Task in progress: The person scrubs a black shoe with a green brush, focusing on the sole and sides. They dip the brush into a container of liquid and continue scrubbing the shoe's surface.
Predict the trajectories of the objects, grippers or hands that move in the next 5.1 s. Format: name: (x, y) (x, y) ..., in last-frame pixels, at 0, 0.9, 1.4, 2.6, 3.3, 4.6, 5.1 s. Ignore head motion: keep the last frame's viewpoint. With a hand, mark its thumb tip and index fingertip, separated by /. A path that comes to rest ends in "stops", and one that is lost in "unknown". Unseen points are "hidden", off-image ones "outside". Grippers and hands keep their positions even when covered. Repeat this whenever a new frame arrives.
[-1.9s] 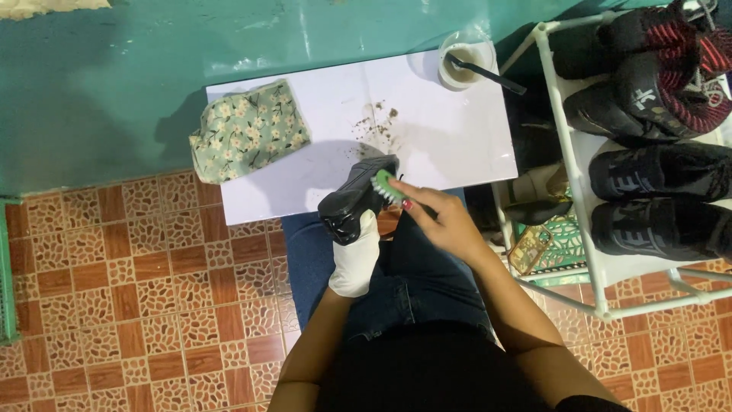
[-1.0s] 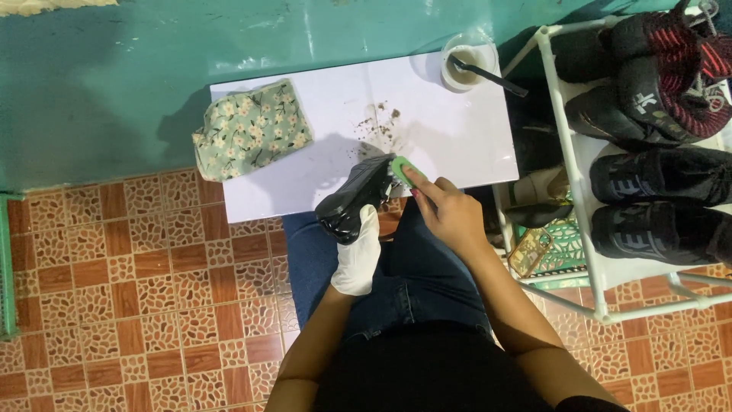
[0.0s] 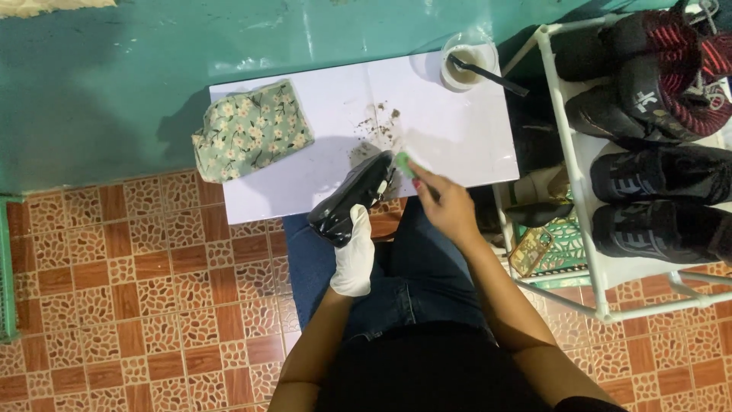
black strapped shoe: (351, 198) (349, 196) (348, 197) (343, 195) (337, 186) (359, 181) (363, 182)
green scrub brush: (406, 166) (396, 167) (389, 169) (390, 155) (393, 144) (399, 146) (391, 152)
left hand: (376, 206)/(360, 205) (363, 206)/(350, 202) (364, 203)/(352, 200) (351, 202)/(339, 203) (318, 200)/(319, 213) (281, 190)/(347, 167) (265, 190)/(334, 163)
right hand: (418, 183)/(410, 162) (409, 186)/(400, 168) (403, 181)/(394, 159) (403, 173)/(392, 151) (402, 167)/(394, 150) (404, 165)/(400, 155) (401, 171)/(398, 161)

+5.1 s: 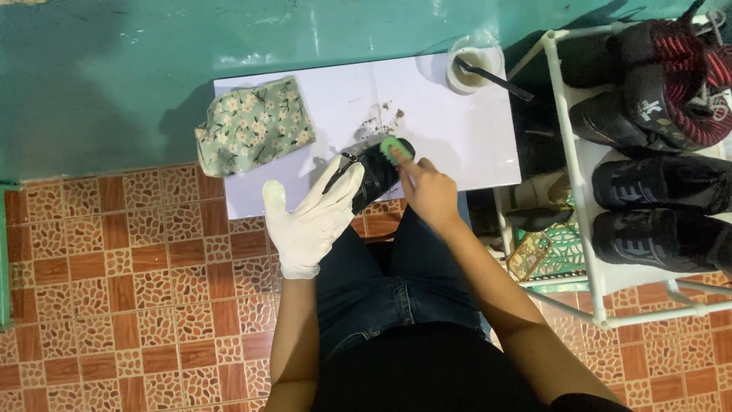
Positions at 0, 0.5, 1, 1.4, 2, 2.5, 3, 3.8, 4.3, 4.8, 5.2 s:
black strapped shoe: (366, 180) (364, 180) (360, 179) (360, 181) (361, 178) (359, 179) (357, 178) (365, 165) (374, 172) (372, 164) (369, 161)
green scrub brush: (395, 151) (394, 157) (409, 149) (399, 162) (425, 143) (415, 154) (395, 171) (406, 161) (403, 170) (403, 166) (391, 169)
left hand: (268, 184)/(337, 160) (334, 195)/(336, 191) (335, 205)/(292, 173) (350, 227)/(284, 180) (356, 211)/(322, 179) (352, 212)/(319, 180) (358, 204)/(326, 186) (353, 185)/(338, 180) (360, 198)/(351, 183) (330, 167)/(339, 177) (326, 172)/(347, 182)
right hand: (403, 170)/(401, 160) (404, 177)/(400, 165) (419, 170)/(413, 156) (409, 183)/(406, 174) (430, 165)/(423, 150) (422, 176)/(415, 160) (410, 186)/(404, 161) (412, 181)/(418, 156) (410, 189)/(414, 162) (410, 187)/(414, 160) (401, 186)/(403, 160)

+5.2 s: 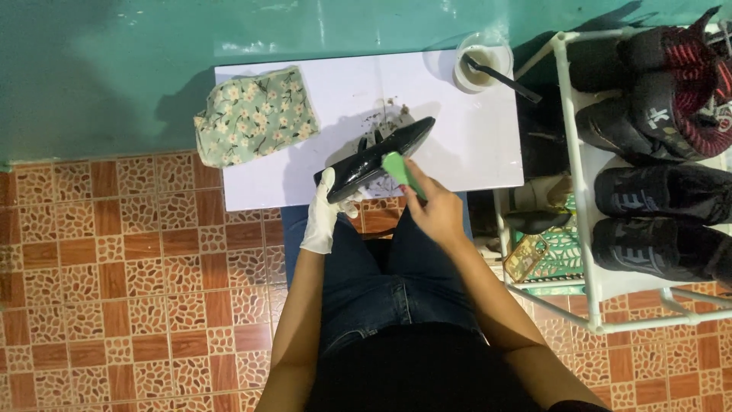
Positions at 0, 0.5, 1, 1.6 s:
green scrub brush: (397, 168) (407, 158) (414, 150) (399, 159)
right hand: (407, 186)/(410, 160) (412, 181)/(417, 154) (415, 176)/(418, 145) (410, 182)/(409, 153)

